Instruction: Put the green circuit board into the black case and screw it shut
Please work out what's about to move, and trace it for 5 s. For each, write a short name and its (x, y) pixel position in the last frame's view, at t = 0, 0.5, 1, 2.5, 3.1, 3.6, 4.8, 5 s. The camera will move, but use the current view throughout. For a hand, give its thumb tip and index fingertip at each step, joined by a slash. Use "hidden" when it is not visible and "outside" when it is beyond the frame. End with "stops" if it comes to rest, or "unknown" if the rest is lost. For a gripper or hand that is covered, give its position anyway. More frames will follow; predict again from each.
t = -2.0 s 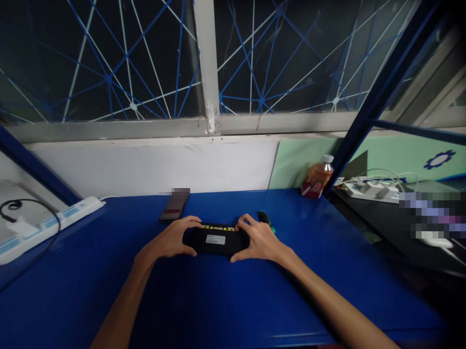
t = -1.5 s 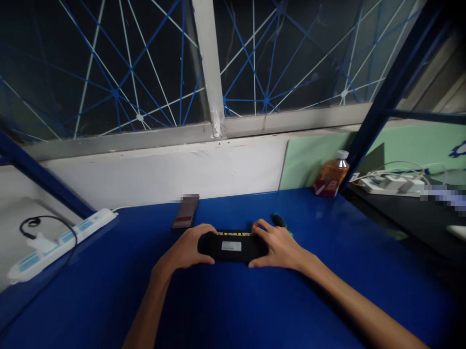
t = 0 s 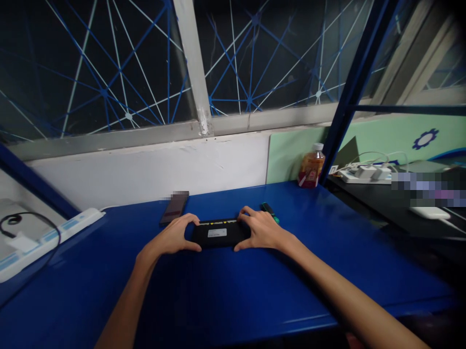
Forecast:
left hand: (199, 248)/(200, 227) (199, 248)/(199, 227) (201, 249)/(200, 226) (199, 251)/(198, 231) (198, 249)/(198, 229) (200, 249)/(200, 229) (209, 252)/(213, 227) (208, 253)/(214, 228)

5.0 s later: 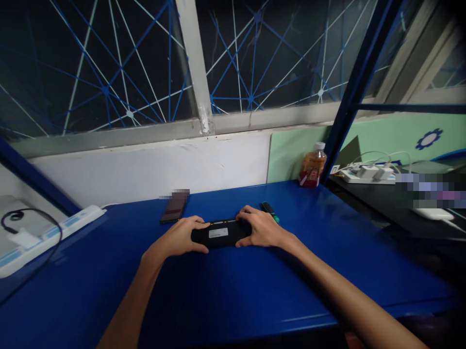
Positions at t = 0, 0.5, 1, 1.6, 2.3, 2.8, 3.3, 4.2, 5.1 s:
black case with white label: (218, 234) (219, 232) (227, 228) (230, 228) stops
left hand: (208, 251)/(214, 226) (215, 247)/(215, 226) (225, 242)/(223, 224) (230, 241)/(227, 223) (229, 241)/(228, 220) (230, 242)/(228, 222) (230, 242)/(229, 222) (231, 248)/(229, 221) (225, 246)/(224, 226)
right hand: (237, 247)/(237, 220) (236, 249)/(235, 220) (245, 242)/(243, 217) (248, 243)/(246, 217) (247, 244)/(246, 218) (247, 246)/(246, 219) (247, 247)/(246, 220) (241, 250)/(242, 221) (246, 249)/(250, 221)

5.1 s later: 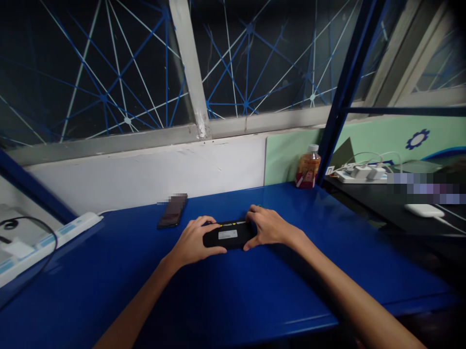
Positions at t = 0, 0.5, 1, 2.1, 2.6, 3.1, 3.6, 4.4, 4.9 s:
black case with white label: (228, 235) (228, 236) (227, 235) (225, 230) (221, 231) (214, 236) (215, 234) stops
green and black screwdriver: hidden hidden hidden hidden hidden hidden (270, 219) (261, 202) (260, 200)
left hand: (223, 250)/(222, 230) (225, 251)/(220, 229) (224, 251)/(220, 228) (222, 246)/(218, 224) (219, 248)/(220, 216) (215, 252)/(218, 224) (227, 250)/(225, 226) (242, 243)/(240, 222) (244, 230)/(241, 223)
right hand: (244, 252)/(248, 224) (245, 252)/(248, 224) (245, 252)/(248, 223) (243, 245)/(244, 219) (237, 244)/(237, 216) (237, 224)/(240, 207) (258, 213)/(268, 212) (263, 189)/(266, 198) (264, 185)/(264, 191)

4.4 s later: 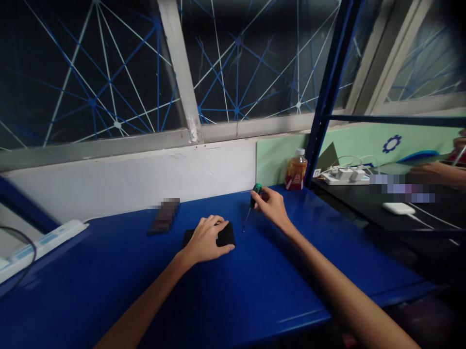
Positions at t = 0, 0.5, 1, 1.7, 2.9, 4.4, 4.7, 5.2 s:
black case with white label: (210, 238) (210, 239) (209, 240) (210, 239) (209, 233) (206, 228) stops
left hand: (234, 246)/(232, 225) (236, 233)/(233, 226) (234, 229)/(234, 231) (234, 228)/(233, 230) (236, 243)/(231, 212) (229, 235)/(226, 208) (231, 238)/(228, 209) (233, 237)/(228, 208)
right hand: (253, 192)/(257, 201) (254, 188)/(254, 194) (252, 188)/(252, 193) (251, 189)/(251, 194) (261, 185)/(264, 184) (257, 187)/(259, 182) (256, 188)/(260, 180) (255, 190)/(258, 184)

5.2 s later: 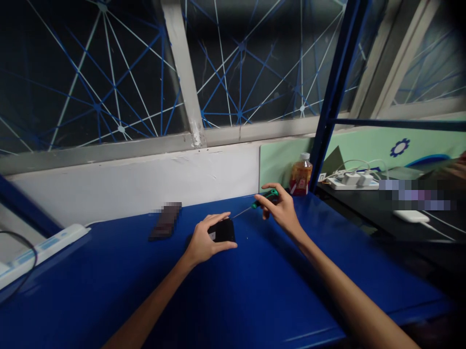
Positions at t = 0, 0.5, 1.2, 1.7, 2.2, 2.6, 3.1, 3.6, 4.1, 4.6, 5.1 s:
right hand: (259, 195)/(263, 188) (259, 197)/(262, 192) (257, 202)/(263, 196) (258, 199)/(262, 196) (258, 198)/(261, 198) (258, 200)/(260, 195) (259, 199)/(261, 193) stops

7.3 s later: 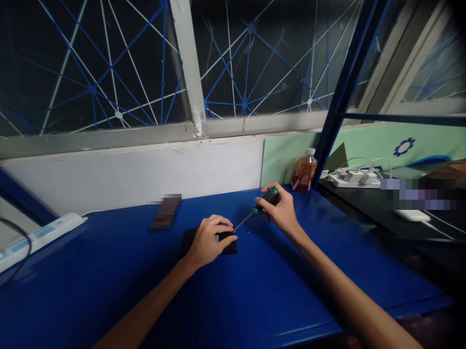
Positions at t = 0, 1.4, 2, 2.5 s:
left hand: (236, 236)/(237, 234) (235, 234)/(238, 236) (236, 234)/(240, 234) (242, 256)/(242, 227)

